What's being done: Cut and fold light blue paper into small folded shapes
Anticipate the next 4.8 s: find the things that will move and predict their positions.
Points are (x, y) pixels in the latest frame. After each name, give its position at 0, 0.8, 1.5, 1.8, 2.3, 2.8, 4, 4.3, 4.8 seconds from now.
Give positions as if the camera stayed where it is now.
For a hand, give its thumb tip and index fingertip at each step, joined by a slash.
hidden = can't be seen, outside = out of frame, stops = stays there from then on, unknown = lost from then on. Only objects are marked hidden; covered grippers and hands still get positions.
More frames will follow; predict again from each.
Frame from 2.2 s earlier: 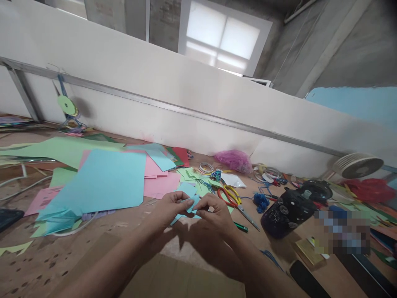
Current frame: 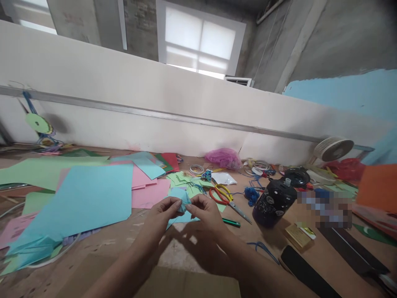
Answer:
left hand: (185, 200)/(183, 208) (185, 202)/(183, 209) (186, 205)/(183, 208) (184, 205)/(183, 205) (179, 205)/(176, 203) (184, 208)/(184, 208) (184, 203)/(180, 207) (182, 200)/(177, 204) (187, 206)/(182, 208)
right hand: (186, 206)/(192, 208) (185, 208)/(192, 212) (188, 206)/(191, 209) (187, 208)/(190, 204) (188, 211)/(187, 195) (189, 206)/(191, 208) (187, 206)/(191, 211) (187, 207)/(188, 207) (191, 207)/(191, 206)

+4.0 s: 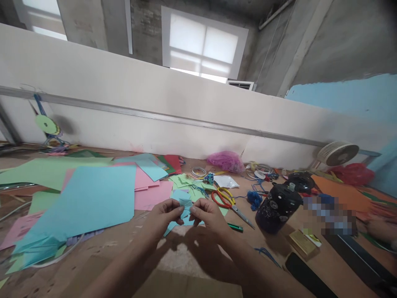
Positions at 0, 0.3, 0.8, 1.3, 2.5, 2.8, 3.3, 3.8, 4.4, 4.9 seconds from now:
right hand: (190, 208)/(194, 214) (190, 209)/(191, 210) (194, 210)/(194, 208) (194, 209)/(192, 202) (193, 207)/(196, 201) (194, 207)/(196, 209) (192, 209)/(195, 213) (188, 213)/(194, 214) stops

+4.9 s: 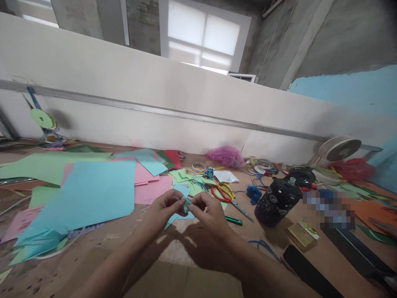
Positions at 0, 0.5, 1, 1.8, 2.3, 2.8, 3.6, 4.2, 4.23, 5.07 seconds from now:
small folded light blue paper: (187, 204) (188, 203) (189, 211) (188, 203) (189, 204) (191, 203) (190, 203) (188, 204) (188, 203) (166, 193)
left hand: (188, 200)/(184, 203) (190, 203)/(184, 206) (188, 206)/(190, 205) (189, 206)/(185, 213) (190, 208)/(186, 218) (192, 206)/(189, 217) (192, 206)/(188, 216) (191, 206)/(188, 216) (191, 207)/(189, 216) (161, 195)/(164, 203)
right hand: (190, 209)/(192, 210) (195, 206)/(193, 205) (198, 210)/(193, 211) (190, 204)/(193, 204) (190, 204)/(194, 203) (192, 203)/(197, 204) (192, 203)/(196, 204) (191, 203)/(193, 204) (190, 204)/(192, 205) (193, 207)/(189, 203)

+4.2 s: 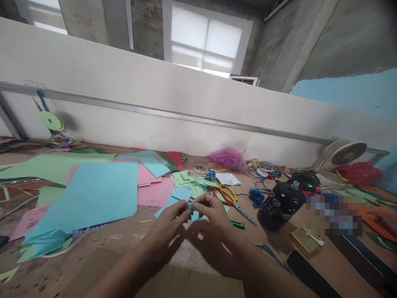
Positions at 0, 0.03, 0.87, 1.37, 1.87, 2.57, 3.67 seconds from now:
small folded light blue paper: (191, 206) (190, 206) (169, 195) (35, 239) hidden hidden hidden
long light blue paper strip: (154, 164) (154, 164) (154, 164) (154, 164) (154, 164) (155, 162) (163, 200)
left hand: (194, 208)/(191, 218) (193, 209)/(191, 218) (164, 197)/(167, 205) (39, 234)/(43, 234) (70, 198)/(74, 191) (163, 175)/(158, 170) (191, 205)/(178, 213)
right hand: (194, 206)/(196, 206) (193, 207)/(195, 207) (196, 209)/(192, 205) (192, 216)/(189, 212) (192, 217)/(186, 215) (193, 216)/(186, 212) (194, 218)/(188, 217)

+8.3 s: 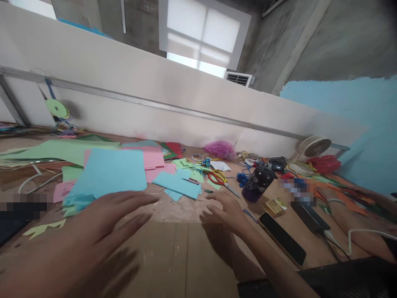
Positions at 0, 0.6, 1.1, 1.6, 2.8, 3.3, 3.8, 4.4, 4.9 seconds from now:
long light blue paper strip: (177, 184) (179, 183) (181, 172) (180, 175) (178, 170) (174, 169) (172, 171) (170, 168) (169, 166)
right hand: (210, 206)/(206, 200) (194, 194)/(193, 198) (204, 177)/(197, 175) (194, 186)/(191, 176) (199, 177)/(200, 179) stops

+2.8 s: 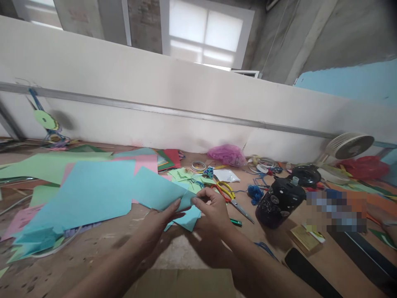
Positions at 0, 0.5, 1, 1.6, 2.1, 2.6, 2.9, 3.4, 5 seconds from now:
long light blue paper strip: (163, 192) (156, 192) (154, 194) (149, 192) (149, 189) (159, 188) (159, 187) (158, 187) (186, 192)
left hand: (181, 200)/(186, 202) (185, 204)/(189, 207) (181, 202)/(184, 206) (180, 197)/(183, 197) (179, 195)/(182, 197) (185, 202)/(187, 210) (185, 202)/(183, 215) (184, 203)/(181, 217) (184, 200)/(182, 210)
right hand: (193, 199)/(196, 202) (194, 200)/(195, 203) (193, 201)/(196, 199) (191, 198)/(196, 201) (191, 199)/(195, 202) (190, 202)/(195, 205) (189, 203)/(195, 206) (186, 205)/(192, 209) (189, 205)/(190, 201)

